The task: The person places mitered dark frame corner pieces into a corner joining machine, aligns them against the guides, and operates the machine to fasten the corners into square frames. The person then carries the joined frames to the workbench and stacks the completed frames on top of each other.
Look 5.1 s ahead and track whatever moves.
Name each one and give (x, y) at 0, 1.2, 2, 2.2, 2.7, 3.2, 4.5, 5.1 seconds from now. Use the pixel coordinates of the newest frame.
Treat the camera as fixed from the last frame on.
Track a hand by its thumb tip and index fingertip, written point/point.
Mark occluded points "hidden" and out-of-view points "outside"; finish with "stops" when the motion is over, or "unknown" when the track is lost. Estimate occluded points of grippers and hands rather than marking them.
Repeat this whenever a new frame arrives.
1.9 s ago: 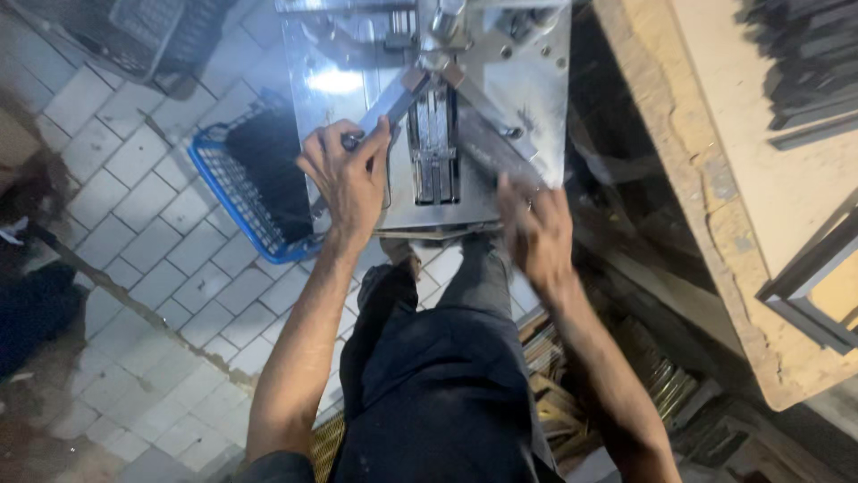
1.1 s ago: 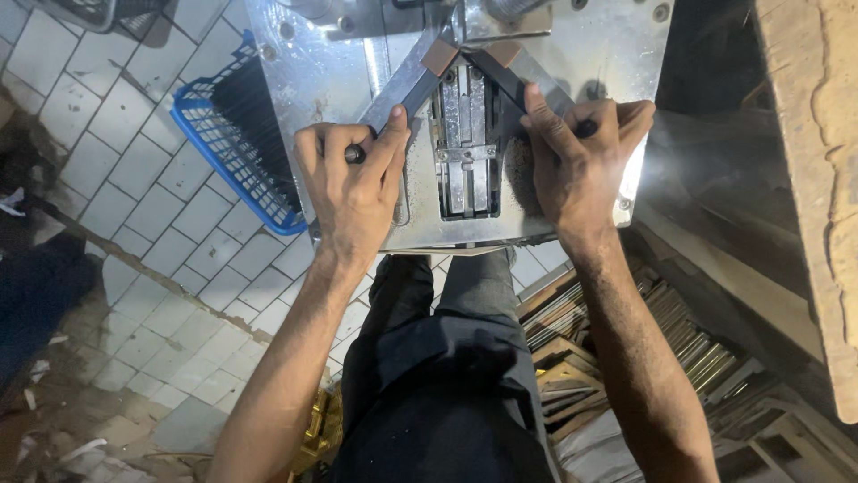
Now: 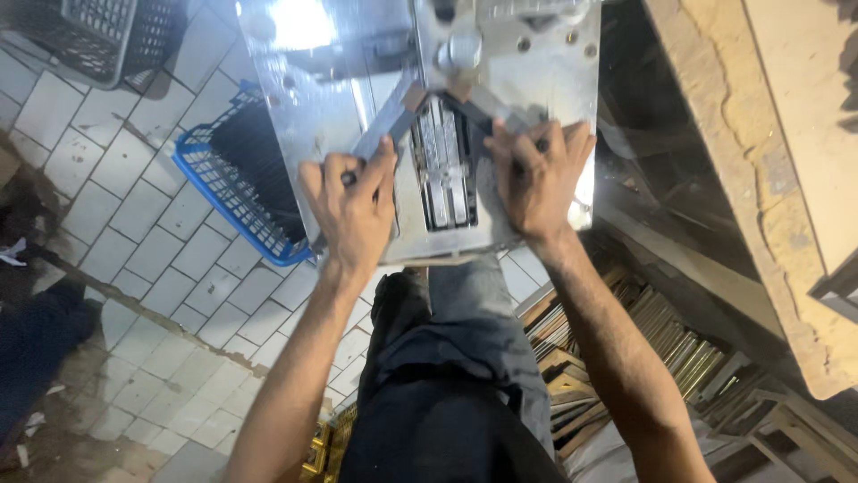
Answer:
dark mitered frame strip: (389, 142) (369, 149) (369, 149) (369, 149) (369, 149) (409, 199) (404, 223) (404, 223)
dark mitered frame strip: (485, 125) (479, 125) (479, 125) (479, 125) (479, 125) (487, 184) (486, 207) (486, 207)
dark mitered frame strip: hidden outside outside (838, 168) (453, 98) (503, 146) (484, 114) (486, 124)
dark mitered frame strip: hidden hidden outside outside (307, 268) (377, 139) (393, 133) (391, 137)
left hand: (393, 164)/(392, 143) (723, 182)/(753, 159) outside (724, 104)/(780, 50) (327, 281)/(307, 259) (363, 192)/(352, 160) (396, 154)/(390, 131) (401, 154)/(392, 137)
right hand: (494, 141)/(499, 128) outside (837, 205)/outside (822, 197)/(831, 174) (492, 135)/(480, 92) (520, 178)/(524, 159) (512, 146)/(497, 120) (502, 145)/(491, 122)

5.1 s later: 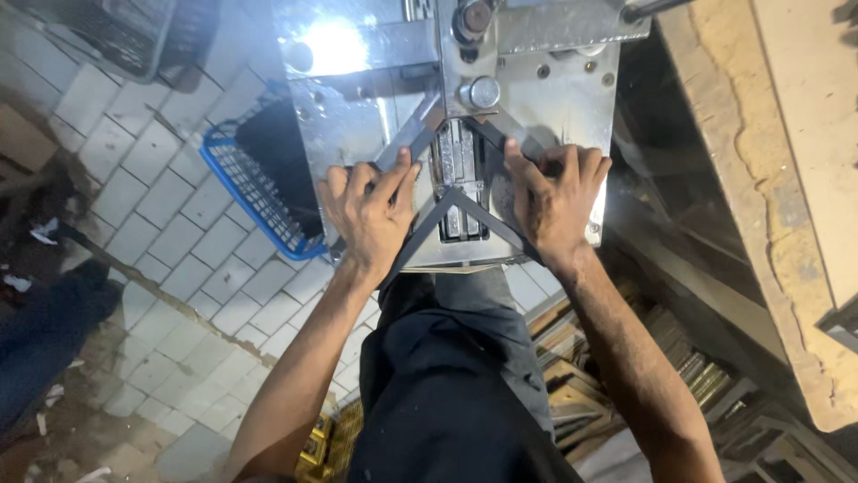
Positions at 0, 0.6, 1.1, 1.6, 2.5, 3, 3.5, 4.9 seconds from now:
dark mitered frame strip: (417, 237) hidden hidden (413, 271) (428, 260) (429, 258) (425, 269) (500, 140)
dark mitered frame strip: (493, 224) (482, 250) (468, 248) (411, 162) (414, 153) (410, 164) (400, 175) (497, 259)
dark mitered frame strip: (501, 145) (493, 124) (527, 190) (518, 278) (499, 255) (498, 255) hidden (414, 155)
dark mitered frame strip: (409, 154) (406, 157) (444, 180) (520, 154) (502, 138) (504, 148) hidden (426, 262)
left hand: (417, 170)/(410, 155) (449, 239)/(459, 221) (434, 237)/(444, 223) (389, 200)/(380, 185) (417, 174)/(408, 156) (416, 181)/(405, 160) (417, 168)/(398, 134) (417, 171)/(406, 153)
right hand: (516, 165)/(506, 144) (508, 147)/(521, 129) (528, 196)/(532, 172) (554, 197)/(546, 174) (518, 160)/(521, 139) (516, 173)/(516, 146) (512, 210)/(495, 169) (516, 162)/(519, 142)

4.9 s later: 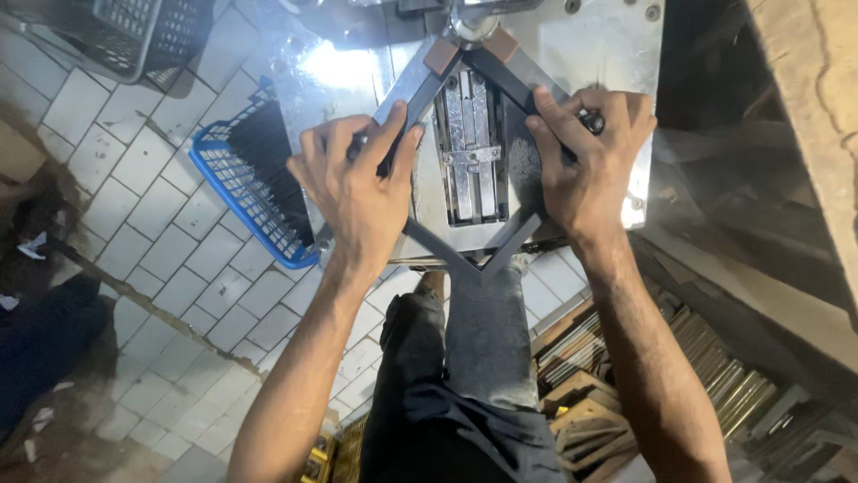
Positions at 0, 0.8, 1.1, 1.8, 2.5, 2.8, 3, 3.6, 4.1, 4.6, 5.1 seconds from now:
dark mitered frame strip: (516, 91) (519, 107) (515, 109) (548, 221) outside stops
dark mitered frame strip: (516, 239) (525, 231) (523, 232) (620, 328) outside outside stops
dark mitered frame strip: (413, 114) (408, 119) (410, 112) (462, 303) outside outside stops
dark mitered frame strip: (432, 244) (436, 230) (438, 229) (542, 412) outside stops
dark mitered frame strip: hidden hidden hidden hidden hidden hidden hidden outside outside (607, 178) (415, 140)
dark mitered frame strip: hidden hidden hidden hidden hidden hidden hidden outside outside outside (560, 136)
left hand: (418, 139)/(404, 115) (420, 145)/(408, 115) (416, 156)/(405, 130) (447, 284)/(415, 273) outside outside outside outside outside (607, 220)/(566, 197) (399, 188)/(400, 157)
right hand: (534, 126)/(537, 99) (527, 123)/(530, 109) (531, 131)/(525, 107) (567, 313)/(580, 256) outside outside outside outside outside outside/(851, 128) (587, 192)/(589, 168)

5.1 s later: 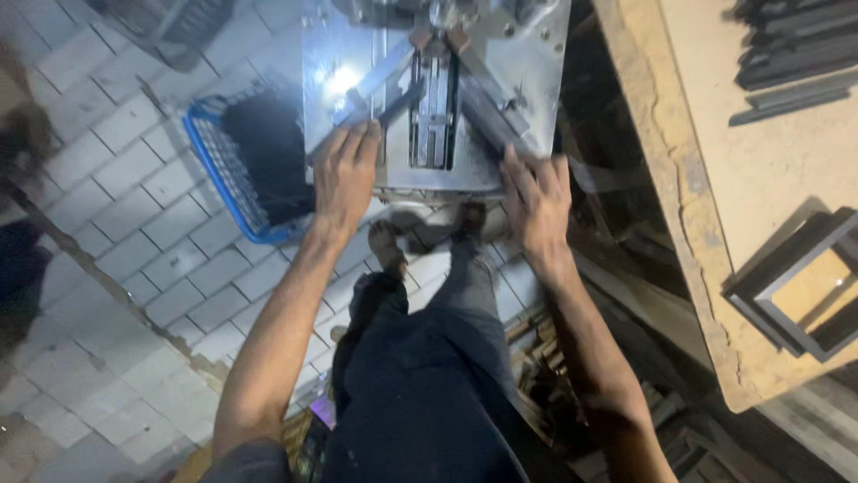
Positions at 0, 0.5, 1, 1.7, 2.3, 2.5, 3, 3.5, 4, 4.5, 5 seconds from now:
dark mitered frame strip: (391, 111) (394, 89) (396, 93) (395, 94) (399, 92) (398, 80) (396, 92) stops
dark mitered frame strip: (489, 123) (483, 107) (476, 103) (472, 97) (470, 95) (466, 90) (490, 103) stops
dark mitered frame strip: hidden hidden hidden hidden hidden hidden (848, 106) outside (787, 160) (539, 179) (285, 197)
dark mitered frame strip: hidden hidden hidden hidden hidden hidden (824, 122) (838, 106) (777, 162) (636, 240) (463, 316)
left hand: (373, 149)/(378, 124) (389, 115)/(395, 92) (390, 124)/(392, 100) (392, 117)/(395, 97) (389, 119)/(396, 101) (392, 102)/(393, 81) (397, 190)/(396, 169) (766, 126)/(798, 77) (697, 173)/(711, 148) (510, 209)/(497, 189) (312, 235)/(317, 220)
right hand: (506, 171)/(507, 150) (503, 149)/(500, 131) (493, 131)/(482, 110) (487, 129)/(482, 112) (483, 122)/(477, 100) (475, 97)/(478, 87) (583, 171)/(597, 141) (634, 257)/(641, 241) (718, 223)/(732, 206) (629, 225)/(627, 212) (475, 310)/(451, 313)

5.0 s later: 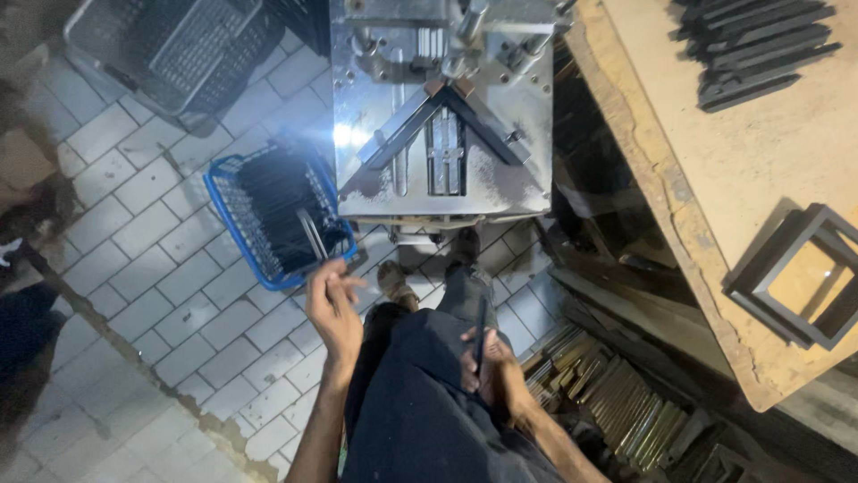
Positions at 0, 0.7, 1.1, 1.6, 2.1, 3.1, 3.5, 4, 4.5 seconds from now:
dark mitered frame strip: (405, 131) (405, 131) (409, 175) (411, 181) (411, 181) (411, 181) (411, 181) (411, 181) hidden
dark mitered frame strip: (483, 131) (471, 124) (467, 175) (465, 188) (465, 188) (465, 188) (465, 188) (465, 188) hidden
dark mitered frame strip: (480, 338) (461, 140) (460, 186) (480, 162) (482, 149) (472, 137) (472, 133) (474, 137) hidden
dark mitered frame strip: hidden (283, 237) (370, 171) (408, 134) (407, 148) (406, 152) (408, 145) (407, 150) (403, 173)
left hand: (333, 272)/(337, 258) (297, 252)/(285, 226) (381, 195)/(381, 177) (399, 161)/(404, 147) (398, 171)/(407, 151) (399, 173)/(404, 154) (402, 168)/(409, 148) (401, 171)/(409, 153) (421, 211)/(438, 194)
right hand: (490, 334)/(467, 339) (485, 168)/(480, 130) (481, 211)/(481, 186) (506, 193)/(503, 172) (508, 186)/(498, 172) (492, 176)/(484, 152) (489, 166)/(480, 151) (488, 176)/(480, 154) (471, 184)/(451, 155)

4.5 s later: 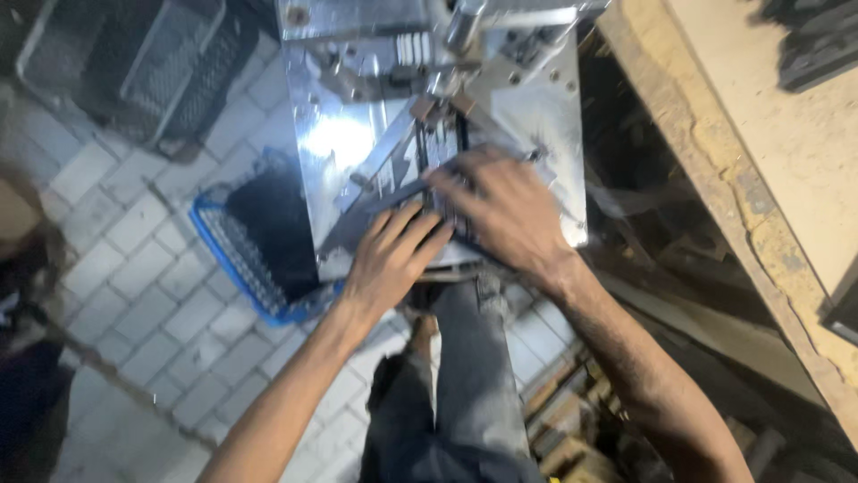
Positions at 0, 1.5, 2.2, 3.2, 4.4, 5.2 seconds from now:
dark mitered frame strip: hidden (399, 155) (393, 159) (507, 277) (485, 240) (494, 267)
dark mitered frame strip: hidden (419, 265) (416, 262) (478, 173) (399, 171) (407, 151)
dark mitered frame strip: hidden (484, 265) (484, 258) (403, 192) (487, 162) (483, 145)
dark mitered frame strip: (395, 204) (477, 152) (478, 149) (444, 299) (420, 276) (422, 268)
left hand: (423, 245)/(441, 223) (399, 189)/(390, 166) (402, 184)/(395, 163) (411, 247)/(392, 219) (403, 194)/(396, 170) (397, 168)/(380, 152)
right hand: (480, 207)/(453, 175) (484, 173)/(490, 155) (490, 172)/(491, 148) (514, 211)/(529, 184) (493, 189)/(498, 166) (483, 160)/(506, 117)

